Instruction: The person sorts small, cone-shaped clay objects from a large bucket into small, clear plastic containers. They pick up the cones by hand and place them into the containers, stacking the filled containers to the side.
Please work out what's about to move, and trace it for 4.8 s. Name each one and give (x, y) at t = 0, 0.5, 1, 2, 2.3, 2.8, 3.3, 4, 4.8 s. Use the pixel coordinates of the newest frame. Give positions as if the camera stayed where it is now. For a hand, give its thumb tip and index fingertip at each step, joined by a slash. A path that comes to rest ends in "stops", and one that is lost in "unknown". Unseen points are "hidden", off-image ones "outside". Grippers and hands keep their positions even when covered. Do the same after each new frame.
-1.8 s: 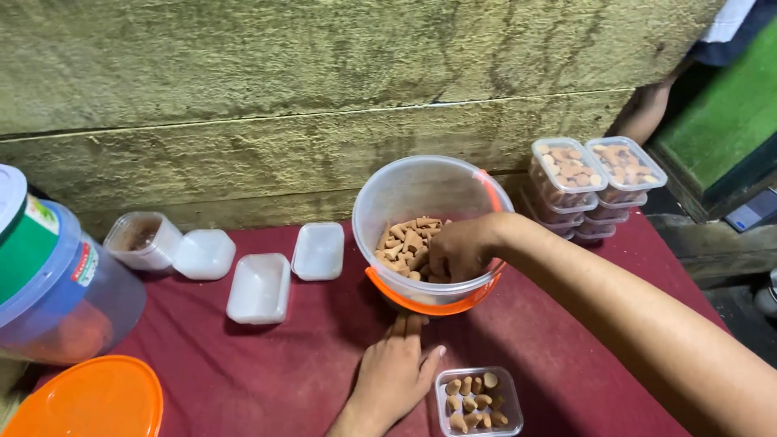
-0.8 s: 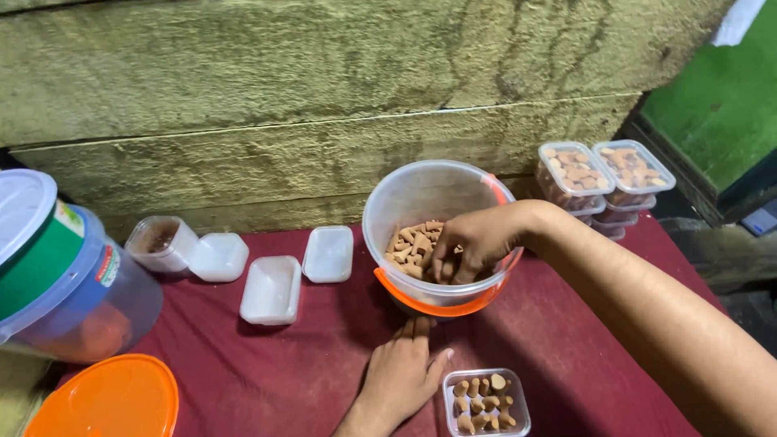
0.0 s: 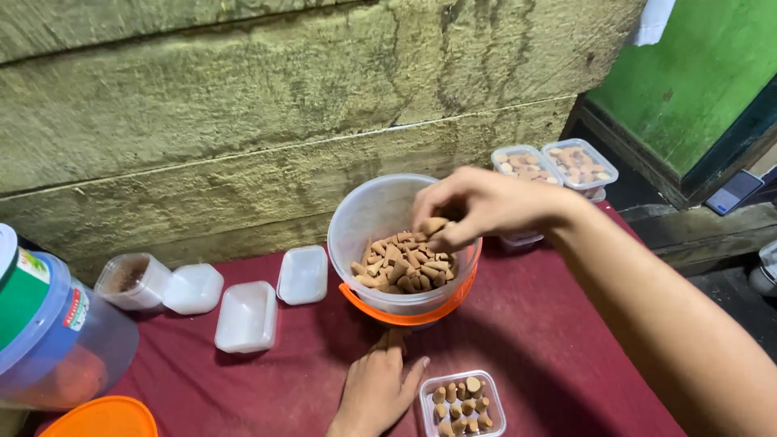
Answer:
handful of clay cones: (437, 231) (519, 312) (508, 321) (517, 313) stops
handful of clay cones: hidden hidden hidden hidden hidden hidden hidden (438, 254) (489, 221)
left hand: (425, 361)/(402, 353) (421, 350)/(407, 335) (434, 239)/(434, 222) (435, 300)/(435, 273) (433, 292)/(430, 274) (436, 292)/(427, 282) (439, 293)/(428, 281) (426, 289)/(431, 285) (502, 252)/(513, 225)
right hand: (431, 251)/(425, 243) (519, 325)/(507, 321) (510, 324)/(505, 321) (520, 291)/(517, 268) (526, 285)/(520, 265) (553, 260)/(540, 252) (547, 263)/(539, 254) (540, 269)/(533, 257) (533, 279)/(526, 268)

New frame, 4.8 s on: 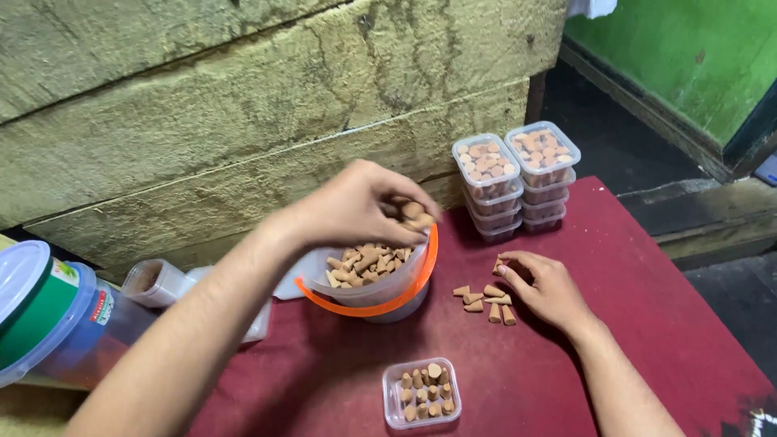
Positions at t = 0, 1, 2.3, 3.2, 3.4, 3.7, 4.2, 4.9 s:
handful of clay cones: (410, 215) (463, 291) (452, 296) stops
brown clay cone: hidden hidden (474, 321) (444, 367) (430, 377) (426, 383) stops
small pale clay cone: hidden hidden (431, 323) (436, 315) (431, 316) (423, 317) (419, 317) (408, 341)
left hand: (425, 244)/(439, 217) (464, 327)/(462, 298) (395, 305)/(422, 287) (402, 324)/(426, 310) (404, 319)/(421, 311) (401, 317)/(414, 311) (398, 319)/(415, 315) (385, 355)/(398, 338)
right hand: (502, 268)/(497, 257) (502, 273)/(496, 261) (470, 324)/(460, 310) (426, 367)/(425, 352) (414, 377)/(410, 366) (413, 381)/(412, 373) (410, 382)/(409, 377) (466, 302)/(460, 290)

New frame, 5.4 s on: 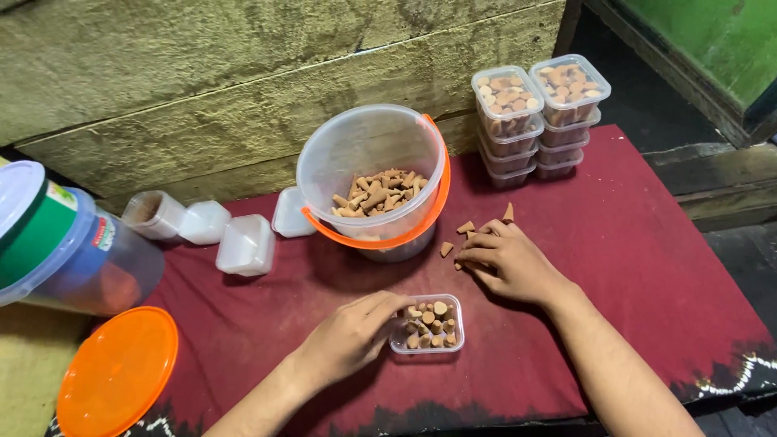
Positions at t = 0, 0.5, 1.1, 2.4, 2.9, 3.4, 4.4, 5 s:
brown clay cone: hidden hidden (480, 244) (442, 332) (443, 332) (445, 329) hidden hidden
brown clay cone: hidden hidden hidden (460, 243) (460, 243) (470, 244) (442, 301) (426, 321)
left hand: (403, 324)/(412, 302) (416, 322)/(428, 302) (401, 319)/(407, 306) (427, 354)/(402, 316) (422, 350)/(401, 314) stops
right hand: (465, 265)/(456, 262) (465, 268)/(456, 266) (476, 252)/(474, 246) (436, 337)/(435, 333) (439, 332)/(444, 330) (478, 253)/(481, 246) (452, 308)/(452, 298) (431, 331)/(429, 330)

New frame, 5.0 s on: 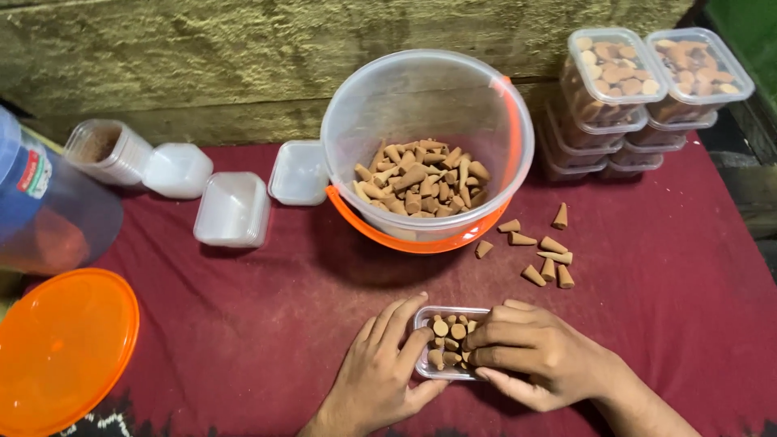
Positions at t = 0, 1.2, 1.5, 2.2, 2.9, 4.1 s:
tan clay cone: (533, 276) (534, 271) (531, 274) (458, 357) (452, 349) (453, 347)
long pale clay cone: (556, 256) (556, 256) (556, 256) (556, 256) (556, 256) (511, 301)
right hand: (481, 372)/(474, 365) (531, 270)/(531, 259) (527, 283)/(526, 274) (470, 376)/(461, 359) (460, 379)/(456, 357) (524, 312)/(526, 300)

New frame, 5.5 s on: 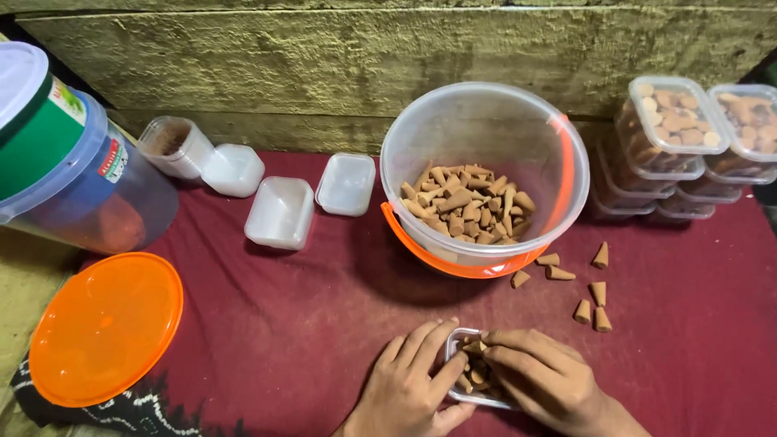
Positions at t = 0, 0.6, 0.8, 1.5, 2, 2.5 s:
right hand: (490, 369)/(489, 352) (491, 378)/(487, 362) (490, 384)/(484, 364) (491, 382)/(487, 370) (552, 317)/(554, 303) (484, 381)/(477, 357)

